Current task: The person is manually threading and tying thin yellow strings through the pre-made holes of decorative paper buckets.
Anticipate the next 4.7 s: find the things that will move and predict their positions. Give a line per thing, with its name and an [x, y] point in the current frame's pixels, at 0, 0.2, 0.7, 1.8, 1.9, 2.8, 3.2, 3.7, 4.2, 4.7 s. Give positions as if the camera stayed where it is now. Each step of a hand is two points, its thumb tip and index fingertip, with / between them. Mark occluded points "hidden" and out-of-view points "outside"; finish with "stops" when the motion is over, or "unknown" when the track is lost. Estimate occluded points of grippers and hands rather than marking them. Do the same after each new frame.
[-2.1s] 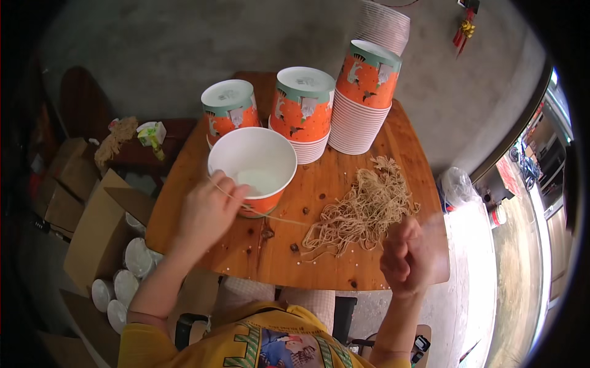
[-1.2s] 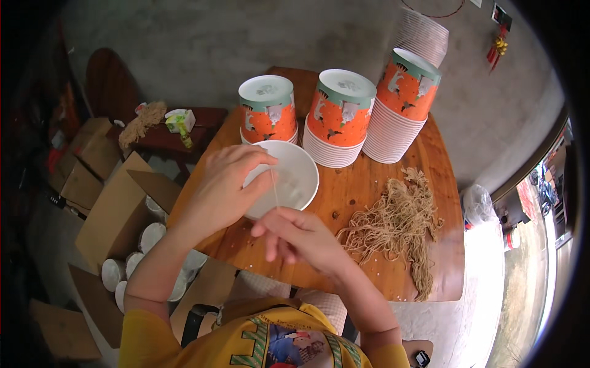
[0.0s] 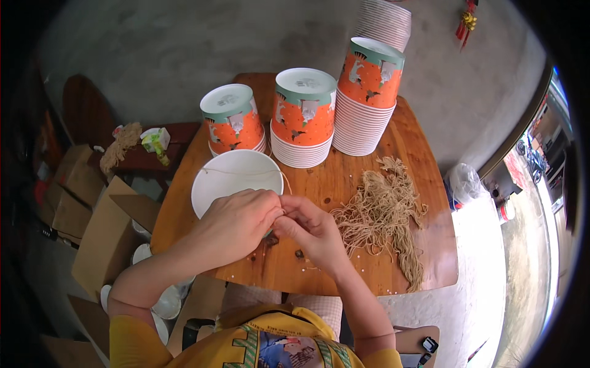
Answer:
thin yellow string: [277, 172] [281, 172] [280, 178] [276, 177] [277, 176] [239, 176] [275, 185] [244, 177] stops
left hand: [275, 214]/[268, 211] [276, 213]/[268, 209] [254, 230]/[263, 210] [258, 207]/[256, 206] [258, 201]/[255, 199] [271, 202]/[275, 199] [282, 206]/[284, 206] [286, 200]/[284, 207] [277, 201]/[282, 197] [273, 207]/[277, 194]
right hand: [280, 219]/[275, 202] [287, 220]/[287, 216] [279, 228]/[285, 226] [277, 220]/[282, 215] [283, 213]/[287, 205] [289, 200]/[287, 192] [283, 182]/[278, 178] [292, 214]/[298, 212] [282, 219]/[280, 211] [283, 213]/[287, 208]

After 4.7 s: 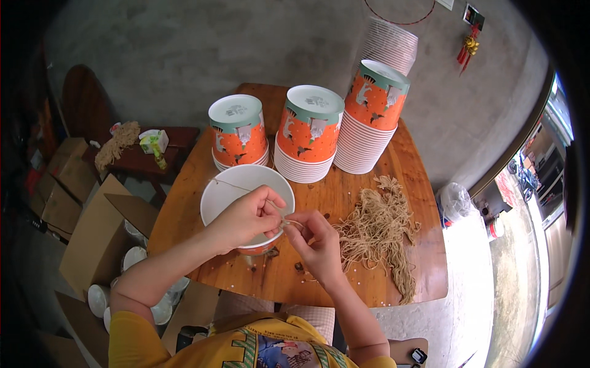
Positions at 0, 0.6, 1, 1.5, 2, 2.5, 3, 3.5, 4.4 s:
thin yellow string: [248, 190] [252, 192] [253, 195] [229, 205] [230, 203] [233, 201] stops
left hand: [279, 221]/[282, 209] [278, 227]/[282, 214] [279, 226]/[276, 219] [276, 225]/[274, 221] [279, 221]/[279, 213] [282, 220]/[282, 205] [283, 220]/[281, 210] [282, 219]/[279, 217] [282, 220]/[277, 220]

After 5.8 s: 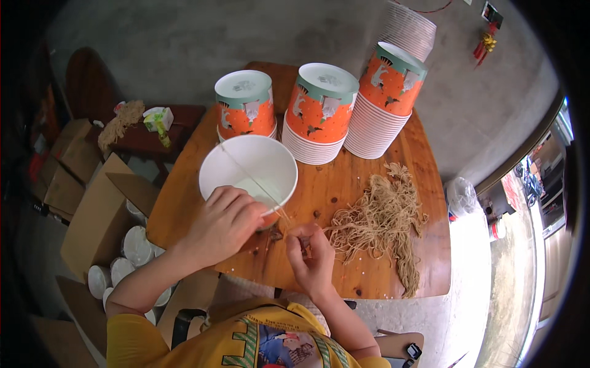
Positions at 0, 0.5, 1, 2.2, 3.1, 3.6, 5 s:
orange paper bucket: [249, 179] [269, 174] [272, 174] [235, 146] [252, 76] [248, 93] [247, 103]
orange paper bucket: [321, 102] [321, 102] [321, 102] [321, 102] [321, 102] [321, 102] [329, 67]
thin yellow string: [264, 191] [272, 191] [272, 194] hidden [248, 155] stops
left hand: [255, 220]/[261, 209] [248, 221]/[249, 220] [252, 205]/[256, 210] [161, 176]/[199, 125] [240, 90]/[224, 67] [238, 108]/[219, 86] [302, 158]/[293, 137]
right hand: [289, 240]/[293, 235] [263, 250]/[259, 241] [265, 263]/[257, 257] [314, 113]/[310, 128] [270, 87]/[290, 77] [265, 104]/[284, 89] [354, 73]/[357, 67]

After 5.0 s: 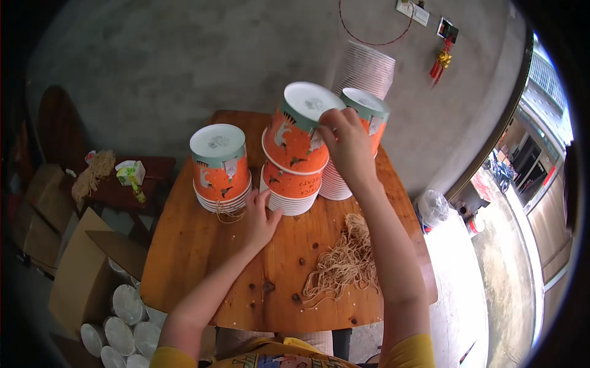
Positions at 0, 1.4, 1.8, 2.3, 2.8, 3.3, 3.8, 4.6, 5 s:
orange paper bucket: [301, 127] [288, 237] stops
thin yellow string: hidden [366, 225] [369, 232] [356, 228] [356, 241] [362, 240] [351, 244] [290, 292] [301, 287]
left hand: [279, 209]/[268, 190] [348, 237]/[353, 222] [353, 244]/[351, 241] [349, 219]/[348, 215] [348, 251]/[346, 245] [343, 239]/[340, 236] [329, 247]/[319, 251] [285, 290]/[281, 293] [298, 291]/[298, 277]
right hand: [323, 129]/[326, 123] [382, 220]/[379, 227] [386, 225]/[383, 231] [363, 243]/[366, 242] [368, 241]/[365, 243] [380, 241]/[380, 241] [381, 241]/[383, 236] [293, 296]/[294, 293] [303, 287]/[301, 289]

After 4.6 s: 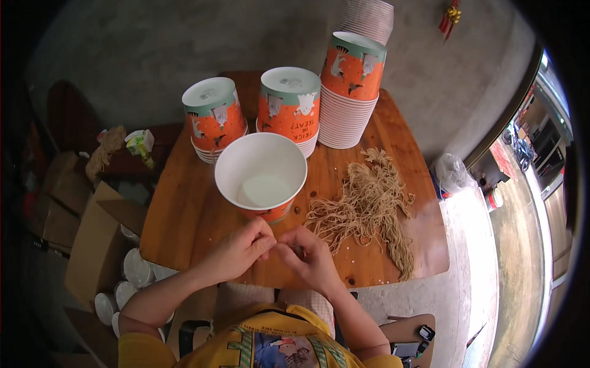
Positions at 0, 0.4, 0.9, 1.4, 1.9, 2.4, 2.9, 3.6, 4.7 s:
thin yellow string: [277, 243] [285, 236] [281, 233] [280, 213] [276, 216] [281, 206] [287, 186] [291, 196] [292, 207]
left hand: [271, 240]/[267, 244] [279, 240]/[279, 223] [271, 233]/[271, 224] [268, 220]/[281, 201] [271, 219]/[281, 202] [276, 199]/[271, 200] [279, 199]/[287, 183] [295, 193]/[296, 194] [293, 196]/[298, 195]
right hand: [279, 248]/[281, 245] [289, 237]/[287, 240] [288, 234]/[289, 236] [284, 216]/[290, 214] [279, 215]/[288, 210] [284, 213]/[289, 209] [287, 194]/[285, 196] [292, 187]/[289, 183] [294, 213]/[298, 209]

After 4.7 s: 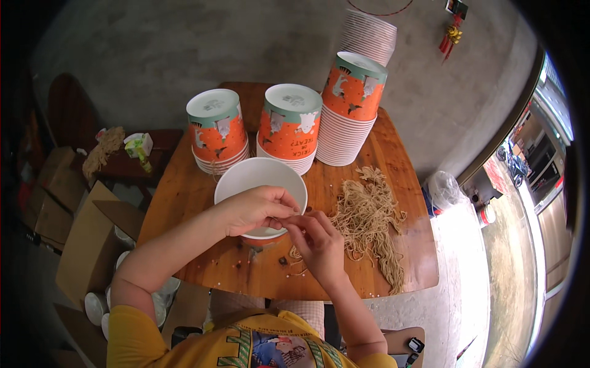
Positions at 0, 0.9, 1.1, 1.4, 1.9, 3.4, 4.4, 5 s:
thin yellow string: [289, 221] [301, 218] [299, 219] [297, 222] [296, 225] [298, 219] stops
left hand: [291, 210]/[296, 209] [291, 217]/[299, 204] [291, 219]/[300, 205] [291, 221]/[296, 212] [288, 222]/[288, 216] [291, 222]/[301, 198] [294, 221]/[300, 203] [295, 221]/[302, 202]
right hand: [291, 227]/[295, 223] [299, 222]/[304, 223] [298, 222]/[303, 223] [296, 225]/[304, 224] [293, 229]/[302, 226] [301, 226]/[308, 220] [307, 227]/[305, 220] [301, 229]/[306, 220]

